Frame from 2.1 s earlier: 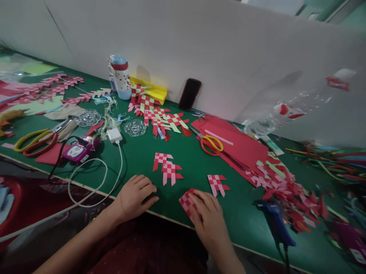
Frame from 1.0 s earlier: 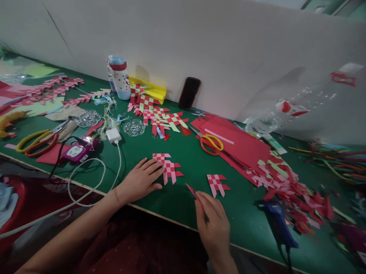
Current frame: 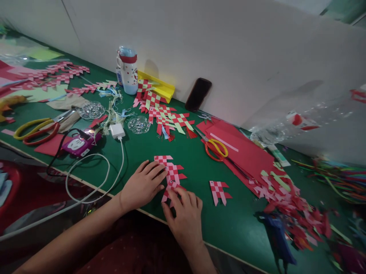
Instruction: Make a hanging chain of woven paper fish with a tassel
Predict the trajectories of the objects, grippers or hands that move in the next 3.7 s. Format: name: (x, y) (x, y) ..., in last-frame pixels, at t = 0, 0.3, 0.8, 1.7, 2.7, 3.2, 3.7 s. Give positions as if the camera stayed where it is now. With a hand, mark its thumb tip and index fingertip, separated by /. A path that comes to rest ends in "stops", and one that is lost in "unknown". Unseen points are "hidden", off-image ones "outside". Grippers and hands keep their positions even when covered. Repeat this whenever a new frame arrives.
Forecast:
pink and red woven paper fish: (171, 190) (170, 191) (182, 202) (195, 203) stops
left hand: (163, 185)/(169, 173) (163, 185)/(169, 173) (164, 186)/(170, 173) (153, 177)/(159, 168) (153, 177)/(160, 169) (150, 197)/(155, 195) (148, 197)/(146, 204)
right hand: (166, 201)/(168, 190) (166, 202)/(168, 191) (182, 208)/(180, 202) (171, 182)/(169, 174) (197, 180)/(195, 172) (212, 184)/(214, 187) (212, 192)/(214, 189)

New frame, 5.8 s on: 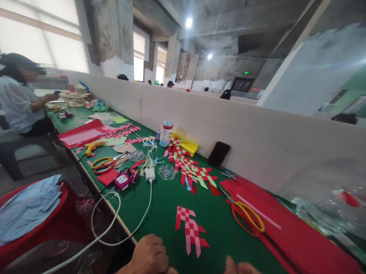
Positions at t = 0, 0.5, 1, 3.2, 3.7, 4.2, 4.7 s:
left hand: (178, 266)/(159, 265) (174, 273)/outside (174, 245)/(161, 258) outside/(216, 251) (174, 234)/(182, 225) (175, 235)/(182, 228) (180, 240)/(187, 228)

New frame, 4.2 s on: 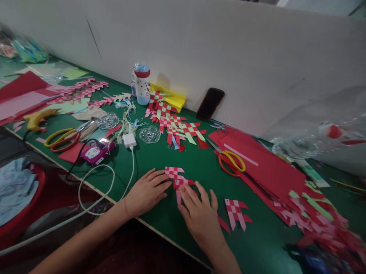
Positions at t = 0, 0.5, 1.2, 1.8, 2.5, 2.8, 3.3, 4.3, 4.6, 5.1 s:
pink and red woven paper fish: (181, 186) (182, 186) (185, 187) (187, 191) (187, 191) (187, 191) (187, 191) (182, 195) stops
blue hot glue gun: (310, 259) (310, 259) (310, 259) (310, 259) (311, 270) (313, 271) (319, 273) (315, 273) stops
left hand: (165, 192)/(172, 185) (169, 195)/(176, 184) (177, 197)/(180, 183) (156, 189)/(162, 183) (166, 192)/(172, 186) (169, 197)/(176, 188) (168, 200)/(174, 190) (167, 204)/(174, 194) (168, 205)/(174, 194) (165, 181)/(173, 175)
right hand: (180, 202)/(178, 189) (182, 201)/(180, 189) (182, 201)/(180, 189) (276, 241)/(275, 227) (300, 268)/(312, 259) (301, 269)/(311, 259) (308, 271)/(320, 255) (179, 210)/(178, 197) stops

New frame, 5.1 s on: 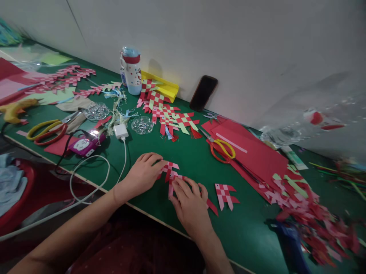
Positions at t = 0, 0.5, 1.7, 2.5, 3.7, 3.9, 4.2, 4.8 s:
pink and red woven paper fish: (174, 180) (174, 180) (175, 182) (172, 182) (174, 183) (173, 183) (182, 188) (200, 215)
blue hot glue gun: (289, 238) (289, 238) (289, 238) (289, 238) (289, 238) (289, 238) (289, 238) (297, 242)
left hand: (158, 170)/(166, 164) (166, 171)/(172, 164) (166, 168)/(171, 160) (163, 166)/(172, 164) (164, 173)/(168, 167) (168, 181)/(169, 173) (172, 181)/(175, 184) (185, 208)/(189, 207)
right hand: (171, 194)/(171, 183) (171, 193)/(171, 181) (178, 184)/(179, 174) (180, 177)/(174, 175) (181, 178)/(175, 175) (182, 182)/(178, 180) (191, 195)/(190, 189) (294, 250)/(301, 244)

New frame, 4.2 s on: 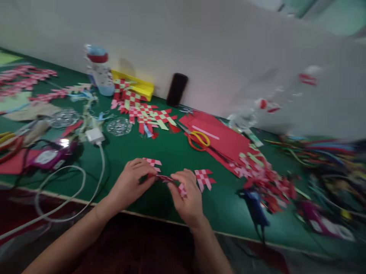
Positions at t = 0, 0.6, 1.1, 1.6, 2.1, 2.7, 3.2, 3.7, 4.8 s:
pink and red woven paper fish: (164, 178) (176, 197) (176, 200) (173, 199) (186, 195) (187, 204) (189, 208) (189, 207) (178, 195)
blue hot glue gun: (253, 204) (258, 202) (302, 225) (294, 215) (256, 208) (223, 211) (222, 211) (221, 211) (265, 213)
left hand: (155, 175)/(158, 177) (169, 195)/(172, 194) (167, 199)/(170, 197) (163, 196)/(167, 195) (176, 190)/(181, 192) (176, 197)/(184, 199) (181, 202)/(185, 203) (179, 202)/(183, 203) (168, 191)/(173, 193)
right hand: (173, 183)/(171, 178) (258, 208)/(262, 202) (334, 238)/(299, 227) (275, 210)/(278, 211) (260, 213)/(241, 208) (229, 220)/(217, 218) (226, 219)/(214, 219) (226, 221)/(216, 224) (270, 220)/(252, 214)

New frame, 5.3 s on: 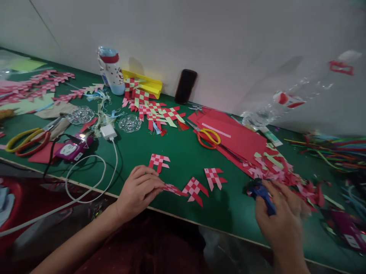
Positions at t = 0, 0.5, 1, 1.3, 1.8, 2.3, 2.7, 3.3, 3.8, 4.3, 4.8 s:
pink and red woven paper fish: (170, 189) (167, 186) (168, 174) stops
blue hot glue gun: (270, 205) (259, 194) stops
left hand: (162, 186)/(165, 187) (156, 185)/(159, 182) (157, 187)/(159, 173) (157, 186)/(158, 173) (156, 185)/(158, 173) (159, 183)/(159, 172) (161, 181)/(160, 171) (161, 180)/(161, 170) (162, 180)/(160, 171) (161, 180)/(160, 171) (152, 176)/(156, 171)

